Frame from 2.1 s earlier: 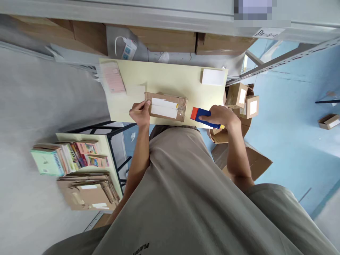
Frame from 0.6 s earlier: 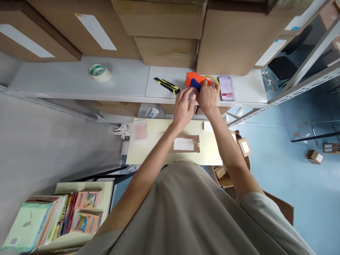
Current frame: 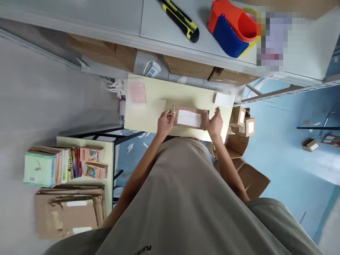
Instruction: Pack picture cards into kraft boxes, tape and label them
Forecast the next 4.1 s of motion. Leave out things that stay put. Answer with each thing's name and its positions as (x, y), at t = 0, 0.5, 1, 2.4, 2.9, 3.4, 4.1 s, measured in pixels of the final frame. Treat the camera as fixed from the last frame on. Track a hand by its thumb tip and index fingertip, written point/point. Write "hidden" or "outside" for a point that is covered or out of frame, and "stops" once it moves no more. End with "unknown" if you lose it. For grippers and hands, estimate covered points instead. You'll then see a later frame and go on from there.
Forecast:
small kraft box: (190, 118) (190, 118) (187, 106) stops
pink picture cards in clear bag: (138, 92) (138, 92) (138, 92) (138, 92) (141, 92) (140, 95) (183, 105)
left hand: (175, 113)/(173, 112) (177, 113)/(173, 119) (170, 120)/(171, 119) (135, 97)/(134, 96) (138, 100)/(138, 97) (128, 89)/(137, 94) (171, 104)/(173, 102)
right hand: (206, 109)/(215, 104) (205, 118)/(203, 119) (202, 124)/(202, 117) (147, 96)/(149, 95) (143, 96)/(144, 95) (138, 97)/(148, 98) (187, 100)/(189, 93)

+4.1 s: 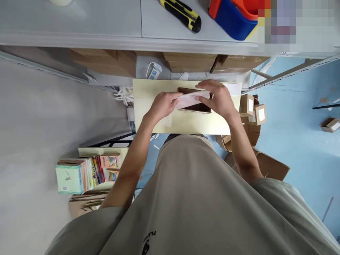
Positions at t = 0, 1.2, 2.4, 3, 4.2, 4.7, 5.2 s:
small kraft box: (194, 103) (194, 101) (195, 104) (196, 111) (202, 116) (202, 116) (179, 110)
blue and orange tape dispenser: (235, 16) (235, 16) (235, 16) (235, 16) (229, 26) (200, 104) (191, 117)
left hand: (179, 100)/(180, 98) (183, 103)/(188, 100) (179, 106)/(181, 101) (180, 112)/(181, 110) (210, 74)/(208, 71) (195, 120)/(194, 119) (175, 106)/(182, 108)
right hand: (195, 94)/(196, 86) (206, 99)/(202, 100) (207, 107)/(206, 102) (207, 110)/(207, 111) (221, 50)/(230, 37) (196, 117)/(196, 110) (190, 127)/(196, 120)

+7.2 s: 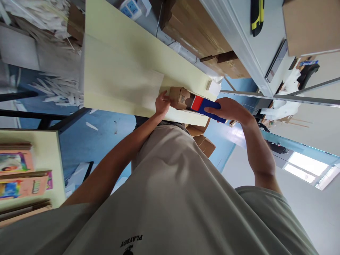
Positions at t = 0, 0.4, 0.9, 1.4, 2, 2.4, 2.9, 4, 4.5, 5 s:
small kraft box: (180, 98) (183, 99) (194, 102) (192, 105) (191, 104) (191, 104) (188, 105) (178, 102) (179, 103) (182, 102)
blue and orange tape dispenser: (208, 108) (206, 108) (207, 111) (210, 111) (201, 109) (208, 110) (220, 115) (208, 114) (201, 112) (222, 99)
left hand: (172, 98)/(171, 93) (187, 112)/(184, 90) (186, 106)/(188, 101) (184, 109)/(184, 100) (182, 102)/(179, 101) (183, 99)/(181, 101) (178, 99)/(177, 98) (168, 96)/(167, 95) (169, 96)/(168, 96) (171, 96)/(169, 96)
right hand: (202, 109)/(214, 115) (200, 109)/(211, 114) (202, 113)/(213, 117) (204, 114)/(213, 114) (199, 111)/(201, 106) (208, 113)/(209, 111) (219, 117)/(224, 119) (210, 116)/(210, 116) (203, 115)/(204, 113) unknown

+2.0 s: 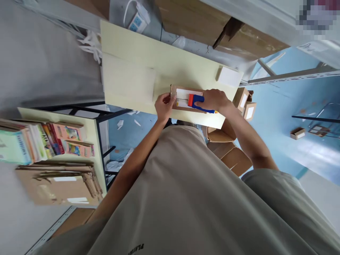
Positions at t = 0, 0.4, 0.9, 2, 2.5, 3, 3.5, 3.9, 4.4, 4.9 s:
small kraft box: (186, 98) (187, 99) (187, 100) (177, 98) (177, 98) (179, 97) (189, 111) (189, 111) (181, 101) (182, 99)
blue and orange tape dispenser: (202, 103) (209, 104) (230, 112) (216, 111) (206, 108) (223, 86) (272, 20) outside outside outside
left hand: (174, 95)/(171, 95) (174, 92)/(173, 95) (172, 93)/(171, 92) (160, 91)/(160, 90) (161, 91)/(160, 90) (162, 90)/(161, 90) (244, 50)/(258, 19) (244, 7)/outside (164, 91)/(163, 93) (169, 93)/(166, 100)
right hand: (192, 105)/(202, 100) (202, 107)/(210, 105) (224, 114)/(237, 117) (214, 113)/(219, 114) (206, 111)/(210, 109) unknown

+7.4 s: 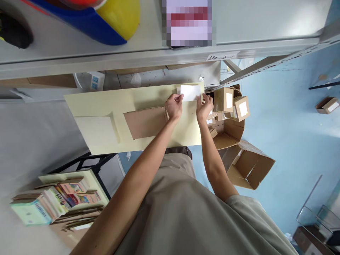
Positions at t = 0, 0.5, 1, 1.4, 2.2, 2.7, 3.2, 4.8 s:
white label with yellow corner: (191, 92) (202, 93) (209, 91) (218, 101) (141, 155) (93, 171) (32, 190) outside
left hand: (181, 94)/(181, 98) (200, 102)/(198, 94) (204, 102)/(202, 88) (204, 107)/(203, 87) (134, 169)/(136, 166) (98, 182)/(100, 178) (56, 190)/(62, 186) outside/(4, 129)
right hand: (199, 94)/(199, 93) (207, 87)/(207, 92) (216, 86)/(214, 93) (228, 99)/(223, 106) (156, 138)/(168, 140) (109, 153)/(133, 151) (69, 163)/(95, 157) (3, 197)/(50, 185)

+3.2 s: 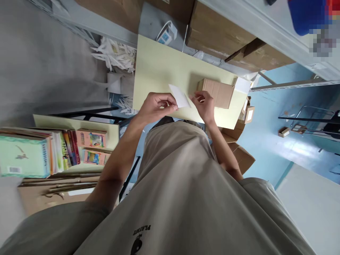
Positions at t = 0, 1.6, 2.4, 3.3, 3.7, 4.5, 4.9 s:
white label with yellow corner: (180, 97) (166, 90) (205, 92) (218, 105) (216, 101) (209, 95) (209, 94)
left hand: (178, 108)/(175, 108) (114, 30)/(99, 35) (199, 90)/(190, 95) (216, 106)/(205, 109) (210, 100)/(202, 102) (201, 93)/(199, 96) (200, 92)/(199, 95)
right hand: (189, 91)/(194, 98) (169, 91)/(175, 102) (193, 98)/(193, 103) (228, 105)/(226, 110) (228, 102)/(226, 107) (220, 98)/(218, 99) (217, 88)/(217, 89)

